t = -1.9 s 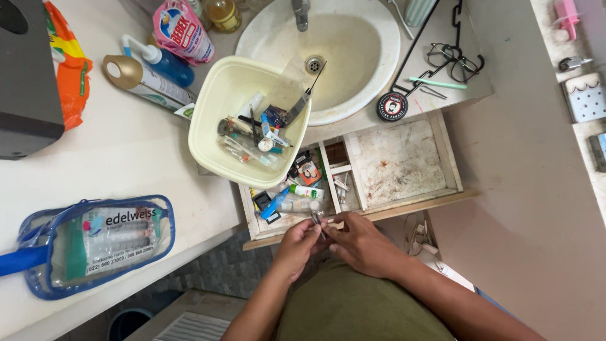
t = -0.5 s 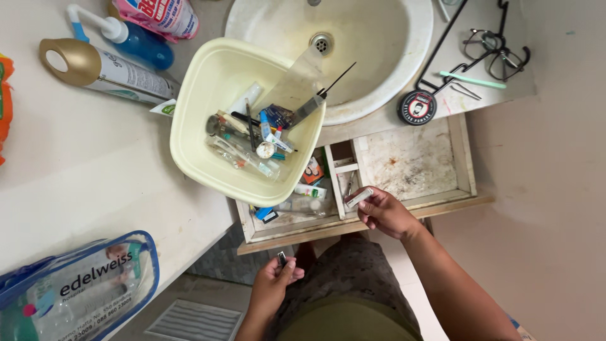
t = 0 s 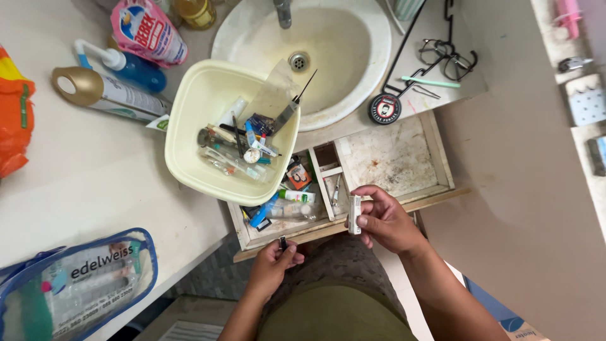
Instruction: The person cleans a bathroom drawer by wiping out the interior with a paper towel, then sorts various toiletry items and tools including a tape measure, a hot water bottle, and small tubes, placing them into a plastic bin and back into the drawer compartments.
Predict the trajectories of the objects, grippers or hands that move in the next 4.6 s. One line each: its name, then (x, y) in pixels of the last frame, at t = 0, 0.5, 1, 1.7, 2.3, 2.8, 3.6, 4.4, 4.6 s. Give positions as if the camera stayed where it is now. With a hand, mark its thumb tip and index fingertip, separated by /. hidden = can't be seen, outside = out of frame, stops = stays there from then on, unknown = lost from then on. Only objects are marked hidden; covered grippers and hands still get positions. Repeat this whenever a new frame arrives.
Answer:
small metal nail clipper: (283, 243) (288, 268) (229, 313) (183, 340) (186, 335) outside (226, 293) hidden hidden
small white CHANGE box: (355, 214) (330, 268) (265, 319) outside outside outside outside (248, 331) (240, 337)
left hand: (292, 247)/(295, 247) (325, 288)/(318, 259) (265, 315)/(258, 290) (224, 333)/(208, 311) (224, 333)/(218, 302) (233, 339)/(224, 311) (242, 300)/(251, 295) (252, 281)/(258, 298) (249, 270)/(251, 285)
right hand: (361, 217)/(355, 193) (341, 255)/(357, 230) (323, 277)/(319, 256) (297, 295)/(292, 271) (287, 309)/(285, 304) (294, 313)/(294, 300) (291, 316)/(286, 306) (291, 296)/(289, 293) (285, 330)/(273, 309)

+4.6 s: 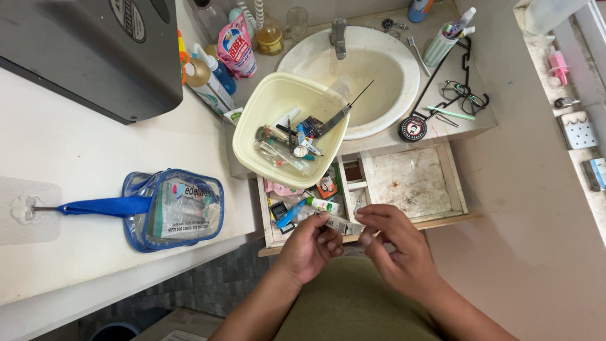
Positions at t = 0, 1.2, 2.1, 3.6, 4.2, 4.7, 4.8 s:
small metal nail clipper: hidden hidden (316, 219) hidden hidden (341, 210) (339, 206)
small white CHANGE box: (344, 225) (346, 236) (345, 230) (378, 223) (358, 224) (401, 235) (388, 237)
left hand: (324, 214)/(323, 227) (328, 220)/(330, 226) (328, 218)/(329, 227) (353, 189)/(356, 203) (341, 189)/(359, 201) (335, 185)/(354, 198) (331, 182)/(354, 194)
right hand: (367, 237)/(361, 218) (367, 240)/(359, 231) (356, 251)/(359, 244) (376, 225)/(374, 199) (360, 235)/(365, 218) (393, 222)/(388, 207) (375, 240)/(372, 223)

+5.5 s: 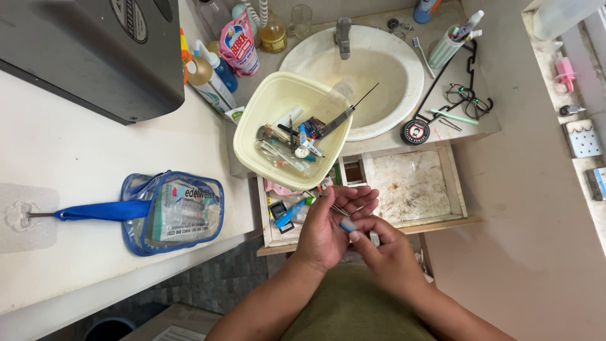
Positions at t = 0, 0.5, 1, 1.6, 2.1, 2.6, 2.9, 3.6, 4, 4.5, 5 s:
small metal nail clipper: (338, 209) (329, 215) (329, 231) (330, 226) (317, 226) (311, 224) (333, 209) (329, 233) (290, 260) (286, 249) (335, 231)
small white CHANGE box: (374, 239) (389, 237) (399, 251) (434, 212) hidden hidden hidden hidden hidden hidden hidden
small blue-grey cap: (347, 225) (360, 222) (364, 234) (403, 198) (479, 151) (550, 106) (549, 100) stops
slim silver metal tool: (358, 206) (358, 206) (358, 206) (358, 206) (358, 206) (358, 206) (358, 206) (358, 206) (358, 206) (357, 200) (361, 232)
left hand: (327, 187)/(353, 195) (345, 221)/(351, 217) (359, 237)/(363, 229) (356, 227)/(357, 211) (338, 222)/(335, 212) (330, 217)/(329, 208) (349, 207)/(351, 199) (341, 230)/(344, 233) (301, 253)/(306, 256) (297, 243)/(302, 248) (346, 233)/(350, 229)
right hand: (353, 234)/(352, 227) (366, 233)/(366, 225) (370, 247)/(374, 229) (417, 205)/(421, 203) (558, 103)/(570, 101) (570, 105)/(583, 102) (500, 152)/(503, 143) (370, 226)/(368, 221) (359, 210)/(360, 207) (355, 211)/(356, 213) (365, 238)/(362, 237)

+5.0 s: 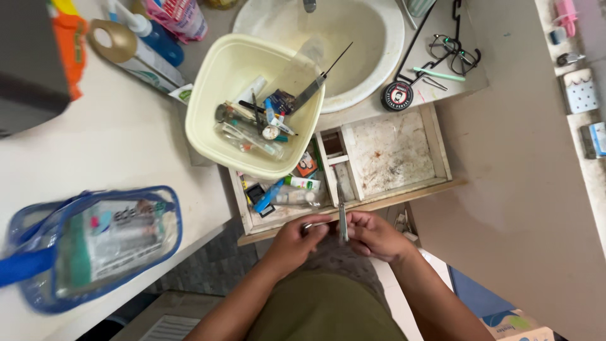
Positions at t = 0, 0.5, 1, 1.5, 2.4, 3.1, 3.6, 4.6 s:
small metal nail clipper: (311, 226) (319, 233) (317, 234) (300, 220) (250, 251) (267, 231) hidden hidden
slim silver metal tool: (342, 223) (349, 256) (363, 249) hidden hidden hidden hidden hidden
left hand: (324, 229)/(329, 221) (345, 239)/(344, 242) (347, 243)/(352, 219) (318, 220)/(324, 213) (264, 240)/(270, 238) (284, 245)/(280, 209) (283, 233)/(260, 193) (259, 251)/(257, 245)
right hand: (347, 228)/(343, 227) (361, 258)/(347, 259) (368, 263)/(359, 260) (418, 252)/(414, 264) (344, 175)/(346, 169) (284, 184)/(289, 181) (282, 178)/(287, 183) (319, 215)/(318, 204)

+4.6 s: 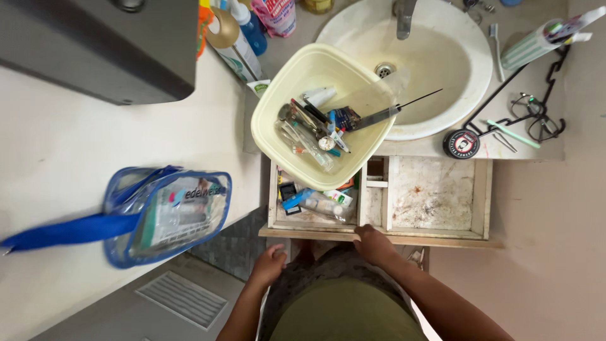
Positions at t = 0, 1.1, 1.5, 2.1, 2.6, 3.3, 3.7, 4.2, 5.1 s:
clear plastic wrapper: (328, 207) (335, 202) (356, 215) (374, 197) (328, 114) stops
white tube with blue logo: (320, 205) (328, 209) (321, 233) (314, 228) (307, 231) (303, 145) (289, 145) stops
white tube with green cap: (337, 196) (337, 196) (337, 196) (337, 196) (337, 196) (337, 196) (337, 196) (337, 196) (322, 206)
left hand: (286, 252)/(284, 245) (280, 255)/(278, 248) (324, 239)/(330, 236) (314, 244)/(318, 241) (302, 254)/(306, 246) (289, 249)/(288, 238) (274, 254)/(277, 244) (284, 248)/(285, 241) (271, 263)/(273, 260)
right hand: (355, 240)/(356, 229) (341, 215)/(344, 206) (348, 243)/(346, 230) (366, 239)/(370, 225) (331, 194)/(330, 188) (295, 179)/(304, 186) (304, 132)/(304, 129) (327, 215)/(324, 208) (328, 215)/(335, 214)

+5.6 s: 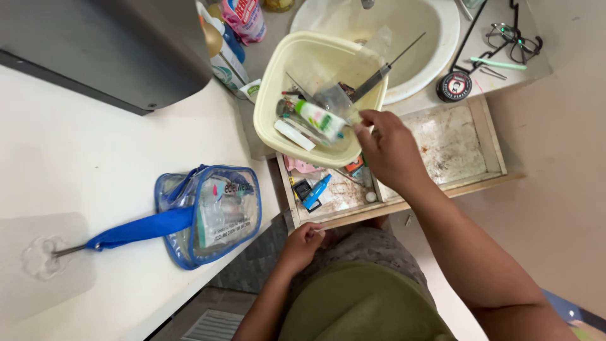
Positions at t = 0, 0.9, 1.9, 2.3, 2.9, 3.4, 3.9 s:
white tube with green cap: (320, 117) (306, 115) stops
small orange box: (354, 165) (359, 144) (389, 203) (402, 206) (393, 208) (389, 214) (396, 219)
left hand: (322, 234)/(321, 230) (302, 256)/(294, 257) (397, 220)/(388, 174) (416, 219)/(397, 184) (402, 224)/(395, 189) (401, 230)/(391, 196) (403, 233)/(396, 199)
right hand: (357, 127)/(361, 113) (357, 157)/(358, 140) (400, 226)/(399, 175) (430, 208)/(434, 192) (413, 209)/(404, 204) (413, 219)/(404, 212) (417, 222)/(409, 212)

